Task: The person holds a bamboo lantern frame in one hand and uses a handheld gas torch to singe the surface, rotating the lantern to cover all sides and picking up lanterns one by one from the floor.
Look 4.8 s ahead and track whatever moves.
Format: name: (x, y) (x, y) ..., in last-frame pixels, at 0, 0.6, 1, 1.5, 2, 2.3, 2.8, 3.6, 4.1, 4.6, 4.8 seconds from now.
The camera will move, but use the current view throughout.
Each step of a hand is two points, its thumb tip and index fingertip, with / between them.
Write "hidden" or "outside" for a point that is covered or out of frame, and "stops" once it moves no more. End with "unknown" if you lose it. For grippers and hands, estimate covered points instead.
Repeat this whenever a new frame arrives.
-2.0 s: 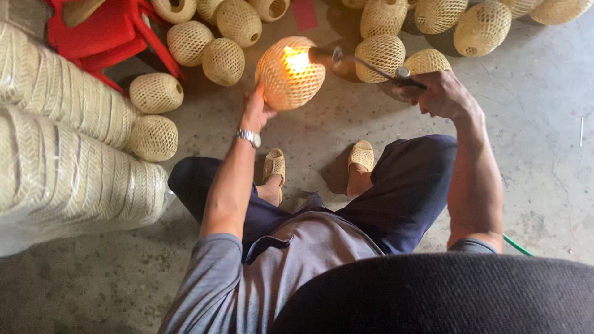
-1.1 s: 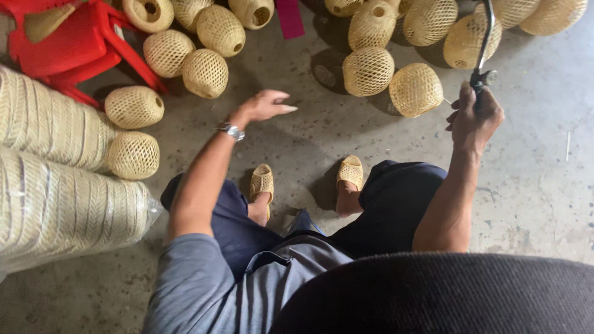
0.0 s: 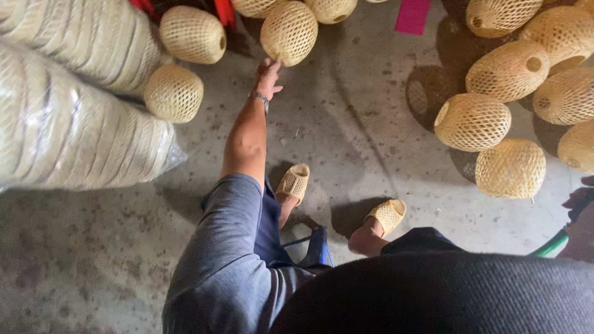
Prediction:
gas torch: outside outside outside (569, 155) (550, 155) (533, 153) (569, 175) (547, 152) (546, 173) (532, 145) (476, 139)
woven bamboo lantern: (289, 32) (285, 43) (282, 81) (305, 77) (295, 111) (292, 102) (244, 95) (214, 95) (229, 102) (242, 107) (274, 85)
left hand: (280, 57)/(278, 60) (281, 40)/(280, 47) (290, 70)/(285, 74) (288, 88)/(285, 89) (288, 124)/(281, 132) (275, 125)/(272, 124) (224, 124)/(231, 122) (180, 126)/(198, 104) unknown
right hand: outside/(573, 198) outside/(580, 180) (573, 172)/(566, 172) (541, 181)/(528, 191) (523, 180)/(514, 193) (504, 184)/(508, 193) (531, 215)/(525, 219) (521, 181)/(513, 185) (529, 188)/(518, 191) (510, 175)/(513, 171) (475, 174)/(467, 171)

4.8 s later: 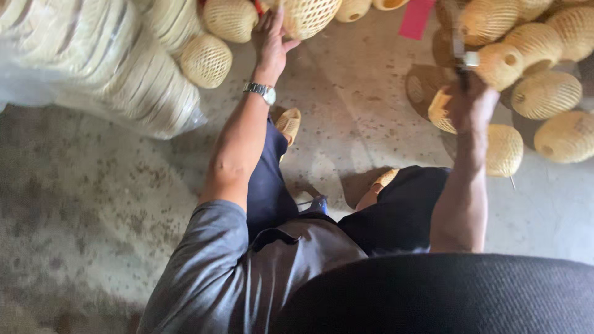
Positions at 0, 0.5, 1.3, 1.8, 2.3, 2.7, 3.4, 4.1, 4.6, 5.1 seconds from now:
gas torch: (459, 48) (408, 62) (406, 68) (426, 74) (432, 81) (436, 73) (429, 70) (414, 74) (406, 74) (414, 74)
woven bamboo lantern: (304, 9) (311, 0) (317, 1) (322, 15) (306, 37) (302, 23) (308, 20) (307, 9) (308, 16) (307, 14)
left hand: (277, 10)/(282, 10) (288, 7)/(291, 1) (306, 18)/(307, 16) (296, 21)/(296, 10) (258, 14)/(268, 6) (258, 23)/(272, 13) (260, 23)/(274, 17) (264, 24)/(281, 26) (266, 23)/(271, 22) (261, 12)/(268, 4)
right hand: (458, 79)/(452, 79) (418, 93)/(425, 91) (417, 97)/(420, 98) (432, 105)/(434, 114) (450, 115)/(448, 128) (451, 109)/(447, 124) (442, 107)/(441, 119) (426, 109)/(426, 113) (420, 109)/(423, 103) (428, 107)/(428, 118)

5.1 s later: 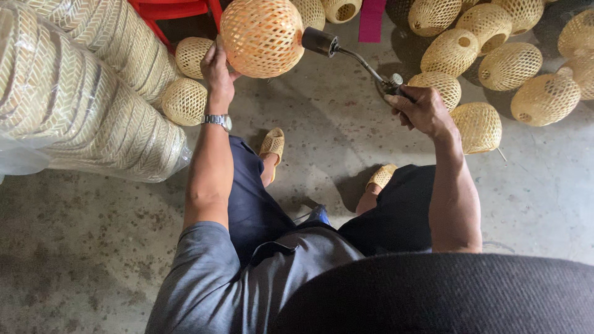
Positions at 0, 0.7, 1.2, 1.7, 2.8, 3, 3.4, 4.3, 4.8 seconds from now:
gas torch: (369, 70) (376, 65) (372, 67) (379, 63) (391, 41) (390, 41) (401, 43) (385, 42) (363, 65)
woven bamboo lantern: (263, 36) (265, 50) (267, 48) (271, 59) (344, 86) (344, 101) (369, 93) (329, 71) (248, 35)
left hand: (219, 43)/(225, 35) (217, 48)/(221, 41) (225, 49)/(229, 40) (225, 52)/(234, 50) (342, 113)/(350, 100) (332, 110)/(342, 100) (303, 103)/(315, 104) (291, 87)/(301, 86) (237, 61)/(236, 62)
right hand: (390, 97)/(394, 107) (396, 91)/(399, 106) (391, 96)/(392, 103) (397, 92)/(399, 104) (396, 66)/(388, 77) (400, 69)/(390, 76) (394, 79)/(400, 81) (389, 82)/(394, 79) (384, 101)/(388, 97)

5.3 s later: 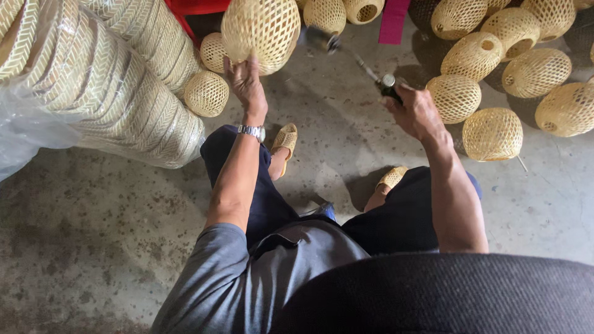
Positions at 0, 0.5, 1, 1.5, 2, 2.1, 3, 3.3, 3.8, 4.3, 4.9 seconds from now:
gas torch: (368, 70) (361, 74) (366, 62) (366, 54) (381, 49) (383, 49) (359, 76) (354, 73) (341, 77) (362, 66) (363, 53)
woven bamboo lantern: (261, 32) (262, 32) (256, 35) (241, 61) (236, 82) (242, 82) (247, 51) (254, 55) (248, 56) (242, 55) (249, 64)
left hand: (253, 60)/(251, 54) (263, 60)/(256, 63) (260, 67)/(250, 69) (224, 82)/(214, 82) (202, 95)/(215, 88) (220, 101)/(233, 93) (234, 87)/(252, 83) (231, 91)/(244, 83) (228, 87)/(232, 85) (210, 78)/(217, 77) (207, 79)/(216, 70)
right hand: (383, 101)/(388, 97) (383, 100)/(385, 97) (385, 94)/(391, 91) (394, 82)/(397, 81) (424, 71)/(423, 79) (419, 70)/(422, 82) (388, 93)/(390, 94) (386, 89)/(385, 89) (371, 94)/(371, 85) (389, 92)/(393, 86) (389, 80)/(394, 79)

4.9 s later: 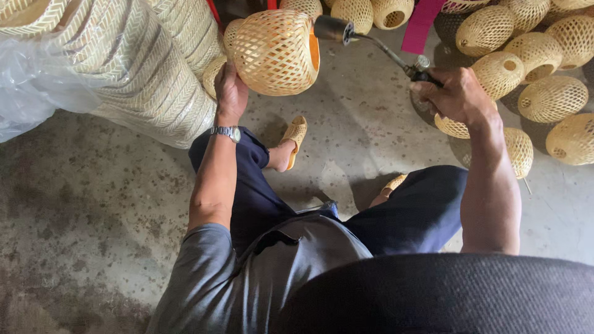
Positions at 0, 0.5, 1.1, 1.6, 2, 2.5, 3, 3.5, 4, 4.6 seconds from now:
gas torch: (393, 57) (394, 60) (394, 63) (383, 82) (414, 59) (396, 82) (458, 71) (487, 69) (479, 73) (500, 65)
woven bamboo lantern: (274, 53) (276, 58) (276, 43) (284, 51) (294, 67) (299, 69) (368, 107) hidden hidden hidden
left hand: (230, 62)/(240, 54) (233, 62)/(242, 54) (236, 61)/(242, 62) (246, 56)/(253, 68) (249, 67)/(261, 60) (281, 89)/(278, 79) (346, 113)/(350, 114) (391, 147)/(381, 146) (347, 114)/(343, 99) (252, 119)/(251, 119)
right hand: (414, 87)/(419, 87) (418, 87)/(425, 95) (415, 99)/(418, 108) (409, 106)/(413, 100) (436, 87)/(436, 90) (415, 110)/(422, 111) (459, 107)/(467, 111) (480, 107)/(488, 117) (471, 108)/(479, 115) (489, 97)/(485, 101)

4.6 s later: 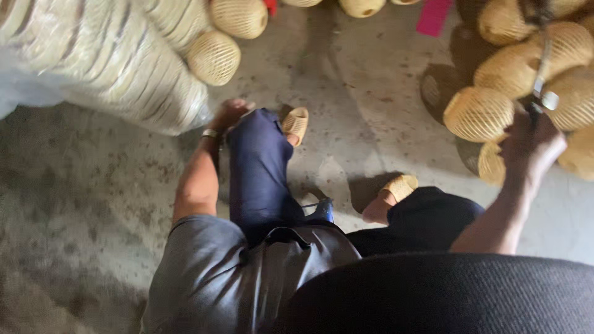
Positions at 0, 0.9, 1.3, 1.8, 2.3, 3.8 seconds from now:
gas torch: (541, 74) hidden hidden (518, 65) (475, 51) (387, 78)
woven bamboo lantern: (213, 58) (213, 58) (210, 45) (229, 54) (262, 17) (281, 5)
left hand: (255, 105)/(254, 105) (196, 59)/(193, 66) (199, 56)/(203, 69) (223, 60)/(223, 67) (251, 32)/(246, 36) (236, 27)/(270, 33)
right hand: (519, 111)/(514, 114) (502, 117)/(499, 131) (512, 109)/(507, 126) (504, 101)/(502, 108) (465, 90)/(470, 90) (398, 116)/(401, 112)

